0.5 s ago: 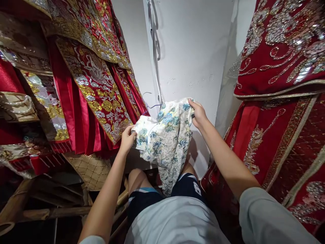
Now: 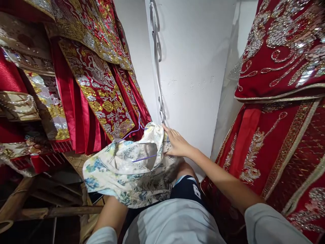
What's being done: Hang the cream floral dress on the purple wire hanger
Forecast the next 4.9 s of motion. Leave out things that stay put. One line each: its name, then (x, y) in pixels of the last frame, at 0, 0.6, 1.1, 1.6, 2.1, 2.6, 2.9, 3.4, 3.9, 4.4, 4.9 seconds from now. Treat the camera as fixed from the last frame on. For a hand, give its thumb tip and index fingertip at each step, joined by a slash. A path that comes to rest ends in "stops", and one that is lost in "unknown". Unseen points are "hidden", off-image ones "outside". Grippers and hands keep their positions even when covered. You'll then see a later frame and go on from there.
cream floral dress: (135, 169) (163, 140) (161, 144) (160, 145) (160, 148) (161, 148) (161, 144) (163, 150) (168, 144) (173, 173) (168, 160)
purple wire hanger: (157, 109) (163, 111) (162, 117) stops
right hand: (163, 153)/(161, 123) (178, 125)/(179, 112) (166, 154)/(169, 157) (167, 158)/(172, 161) (169, 157)/(170, 164) (169, 141)/(169, 145) (167, 113)/(167, 117) (165, 123)/(166, 127) (171, 148)/(173, 154) (178, 145)/(174, 151) (174, 128)/(171, 124)

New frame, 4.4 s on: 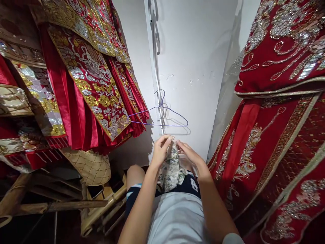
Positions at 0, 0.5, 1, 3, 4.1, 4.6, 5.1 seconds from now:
cream floral dress: (171, 168) (167, 156) (158, 155) (165, 144) (151, 161) (159, 131) (157, 143)
left hand: (169, 137)/(170, 139) (159, 160)/(154, 161) (134, 140)/(135, 143) (135, 120)/(135, 124) unknown
right hand: (176, 141)/(173, 147) (173, 124)/(169, 120) (175, 127)/(174, 129) (193, 120)/(185, 123) (151, 141)/(142, 126) (168, 142)/(161, 145) (162, 151)/(167, 156)

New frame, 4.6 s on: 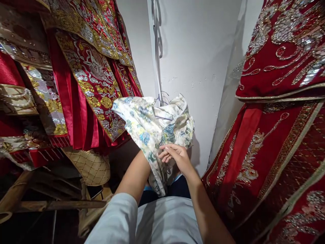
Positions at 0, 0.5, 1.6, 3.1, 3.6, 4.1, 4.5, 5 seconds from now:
cream floral dress: (158, 134) (156, 146) (158, 138) (169, 142) (164, 171) (160, 160) (159, 157) (166, 160)
purple wire hanger: hidden (155, 115) (155, 115) (155, 115) (155, 115) (155, 115) (155, 115) (164, 115)
right hand: (166, 145)/(160, 148) (161, 154)/(166, 159) (164, 134)/(164, 138) (175, 156)/(177, 162) (162, 158)/(162, 153) (169, 128)/(166, 125) (174, 129)/(176, 131) (173, 127)/(175, 129)

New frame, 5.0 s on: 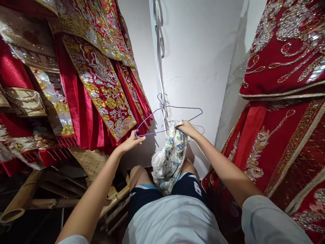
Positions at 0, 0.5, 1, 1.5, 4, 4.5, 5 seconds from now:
cream floral dress: (170, 159) (177, 153) (167, 160) (164, 157) (135, 171) (164, 139) (163, 144)
left hand: (145, 137)/(141, 133) (179, 177)/(176, 165) (148, 160)/(141, 166) (143, 150)/(139, 151) unknown
right hand: (176, 126)/(178, 128) (176, 127)/(179, 129) (176, 128)/(177, 130) (176, 126)/(179, 129) (171, 150)/(169, 124) (181, 126)/(183, 110) (173, 138)/(172, 131)

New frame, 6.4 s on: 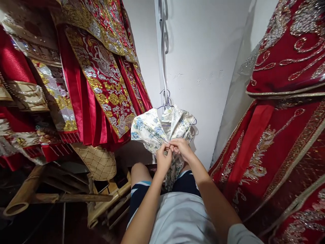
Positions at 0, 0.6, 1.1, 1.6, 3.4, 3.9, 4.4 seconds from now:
cream floral dress: (162, 134) (164, 139) (169, 138) (176, 142) (165, 146) (170, 149) (170, 148)
left hand: (171, 150)/(171, 152) (162, 134)/(162, 129) (148, 102)/(149, 105) unknown
right hand: (169, 140)/(169, 145) (167, 113)/(167, 118) (168, 133)/(170, 137) (190, 158)/(191, 163) (178, 122)/(185, 125) (184, 126)/(195, 122) (183, 127)/(193, 126)

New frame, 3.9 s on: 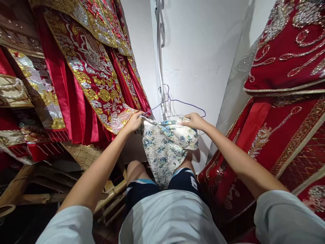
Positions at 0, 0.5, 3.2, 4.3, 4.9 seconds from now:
cream floral dress: (166, 148) (166, 147) (156, 147) (157, 141) (160, 139)
purple wire hanger: (171, 107) (171, 107) hidden (161, 110) (161, 110)
left hand: (142, 119)/(147, 118) (143, 111)/(143, 114) unknown
right hand: (180, 124)/(191, 121) (179, 125)/(189, 124) (169, 142)/(170, 146) (168, 153)/(170, 158) (165, 139)/(167, 143)

